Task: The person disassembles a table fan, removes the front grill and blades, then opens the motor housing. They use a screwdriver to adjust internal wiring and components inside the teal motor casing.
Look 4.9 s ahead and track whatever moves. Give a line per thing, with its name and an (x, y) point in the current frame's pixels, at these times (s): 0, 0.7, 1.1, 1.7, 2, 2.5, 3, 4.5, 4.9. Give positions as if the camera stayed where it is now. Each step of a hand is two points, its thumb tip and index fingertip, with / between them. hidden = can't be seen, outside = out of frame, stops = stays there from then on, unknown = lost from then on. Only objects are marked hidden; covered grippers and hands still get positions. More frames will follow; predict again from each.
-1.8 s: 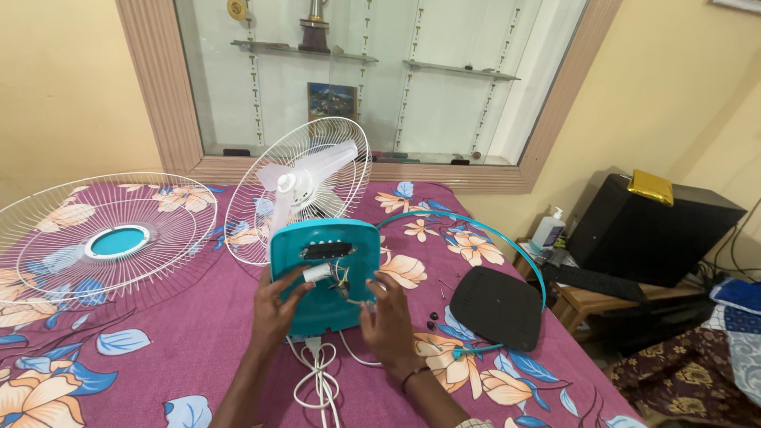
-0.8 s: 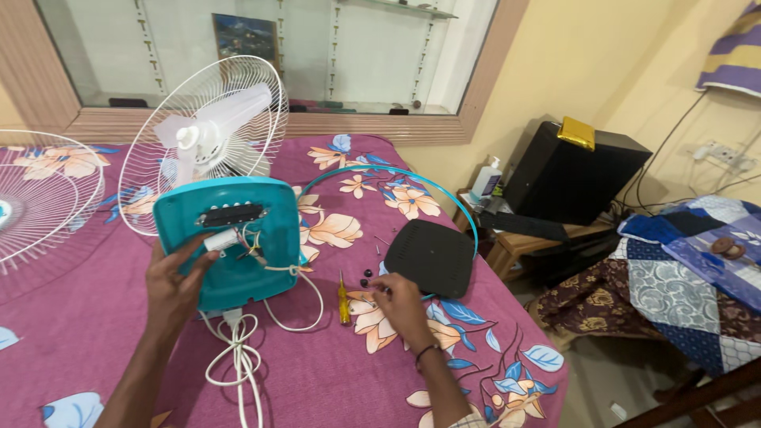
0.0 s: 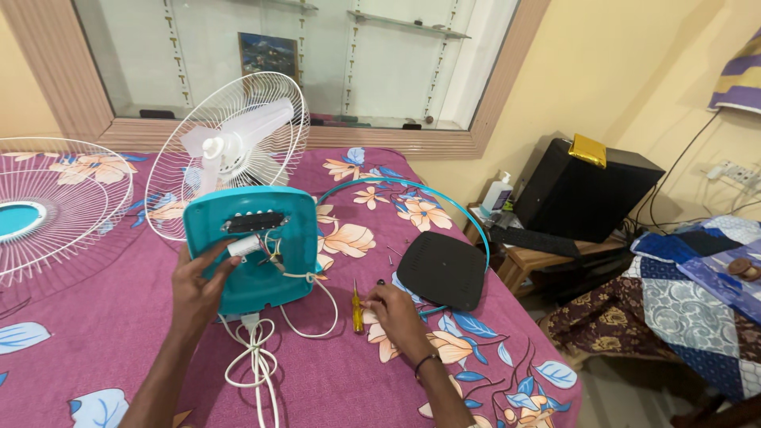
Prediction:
right hand: (368, 302)/(369, 300) (256, 284)/(256, 276) (248, 281)/(244, 276) (250, 273)/(246, 270) (250, 272)/(246, 270) (247, 269)/(245, 269) (246, 268)/(244, 270) (239, 278)/(239, 268) (241, 275)/(243, 267)

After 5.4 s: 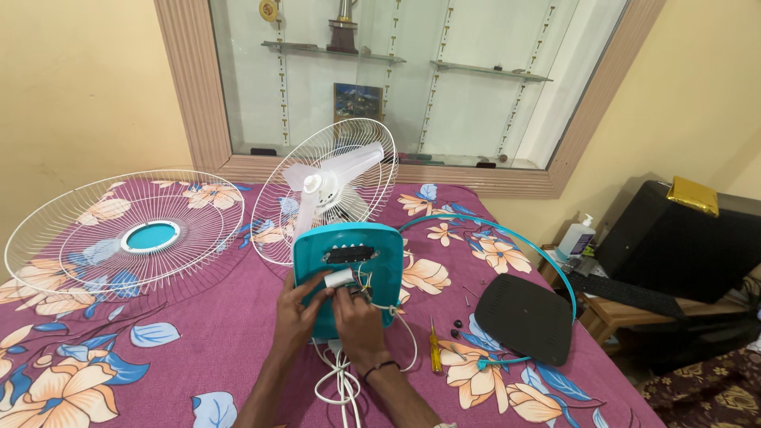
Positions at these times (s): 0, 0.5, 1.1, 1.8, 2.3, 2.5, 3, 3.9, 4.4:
yellow-handled screwdriver: (435, 350) (435, 350) (435, 350) (435, 350) (435, 350) (435, 350) (435, 350) (435, 350) (432, 335)
left hand: (332, 290)/(330, 271) (332, 291)/(330, 271) (332, 291)/(331, 272) (332, 290)/(331, 271) (335, 291)/(328, 271) (338, 293)/(330, 271) (341, 291)/(329, 272) (331, 293)/(322, 288) (337, 297)/(329, 286)
right hand: (335, 296)/(339, 291) (334, 299)/(341, 292) (333, 298)/(344, 296) (334, 297)/(337, 293) (362, 310)/(363, 309) (390, 312)/(391, 309) (421, 313)/(420, 311) (439, 329)/(444, 334) (431, 340)/(439, 338)

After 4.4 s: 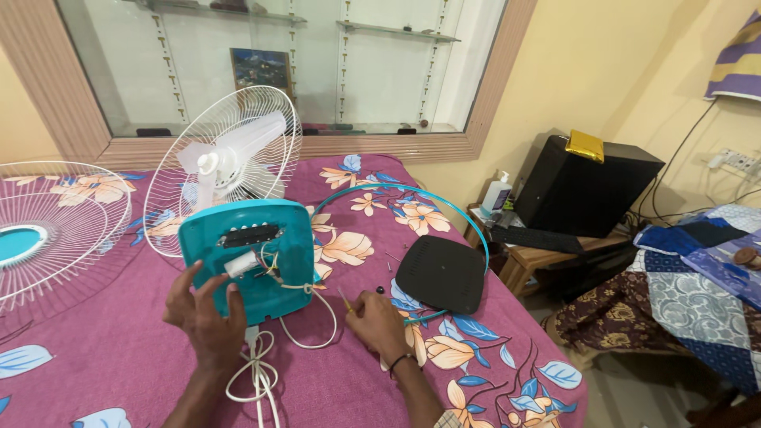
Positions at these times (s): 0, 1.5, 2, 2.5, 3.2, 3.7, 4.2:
yellow-handled screwdriver: (351, 309) (324, 266) (325, 266) (324, 259) (305, 265) stops
left hand: (236, 288)/(224, 277) (241, 254)/(195, 220) (285, 232)/(266, 164) (270, 250)/(270, 193) (263, 245)/(256, 210) (268, 244)/(261, 203) (268, 245)/(261, 202)
right hand: (349, 315)/(358, 311) (316, 266)/(320, 256) (316, 265)/(321, 257) (316, 260)/(318, 252) (303, 272)/(300, 253) stops

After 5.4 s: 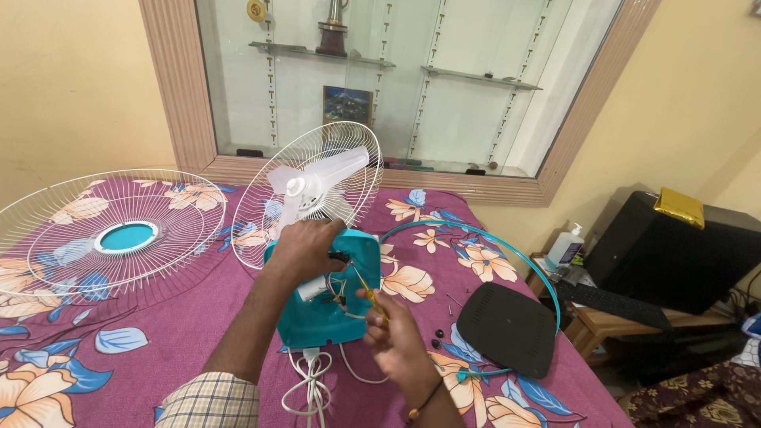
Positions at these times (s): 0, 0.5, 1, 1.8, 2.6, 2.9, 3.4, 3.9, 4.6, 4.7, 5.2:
right hand: (378, 292)/(362, 294) (369, 301)/(372, 287) (367, 301)/(370, 284) (381, 289)/(367, 295) (369, 300)/(371, 285) (369, 299)/(371, 285) (368, 298)/(372, 281) (374, 289)/(373, 293) (377, 293)/(381, 281) (370, 299)/(373, 284) (367, 300)/(370, 285)

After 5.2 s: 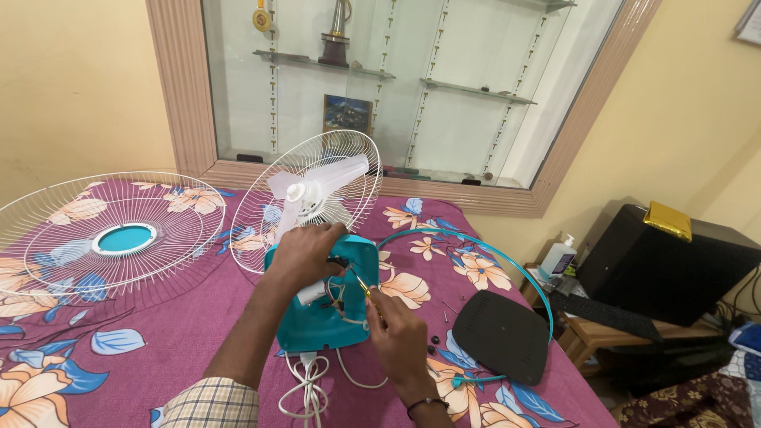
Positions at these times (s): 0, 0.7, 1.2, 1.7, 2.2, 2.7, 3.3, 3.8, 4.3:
yellow-handled screwdriver: (367, 291) (372, 293) (371, 289) (369, 290) (370, 292) (383, 295) (374, 298) (369, 293) (369, 293)
right hand: (367, 304)/(371, 289) (384, 296)/(375, 301) (372, 301)/(376, 286) (371, 302)/(374, 288) (375, 293)/(371, 303) (382, 297)/(379, 290) (370, 302)/(373, 289) (367, 302)/(373, 287) (373, 294)/(369, 305)

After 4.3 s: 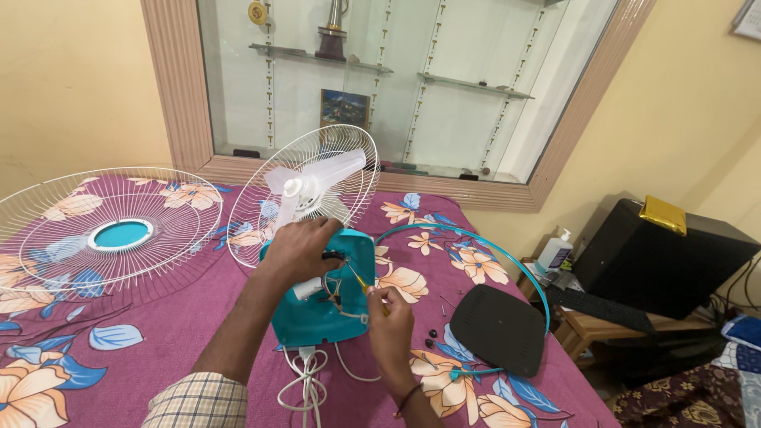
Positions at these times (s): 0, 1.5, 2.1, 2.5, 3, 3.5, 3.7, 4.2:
right hand: (371, 288)/(366, 299) (370, 288)/(368, 300) (375, 291)/(378, 279) (367, 297)/(371, 281) (365, 285)/(370, 287) (376, 288)/(371, 294) (371, 293)/(373, 282) (362, 299)/(367, 284)

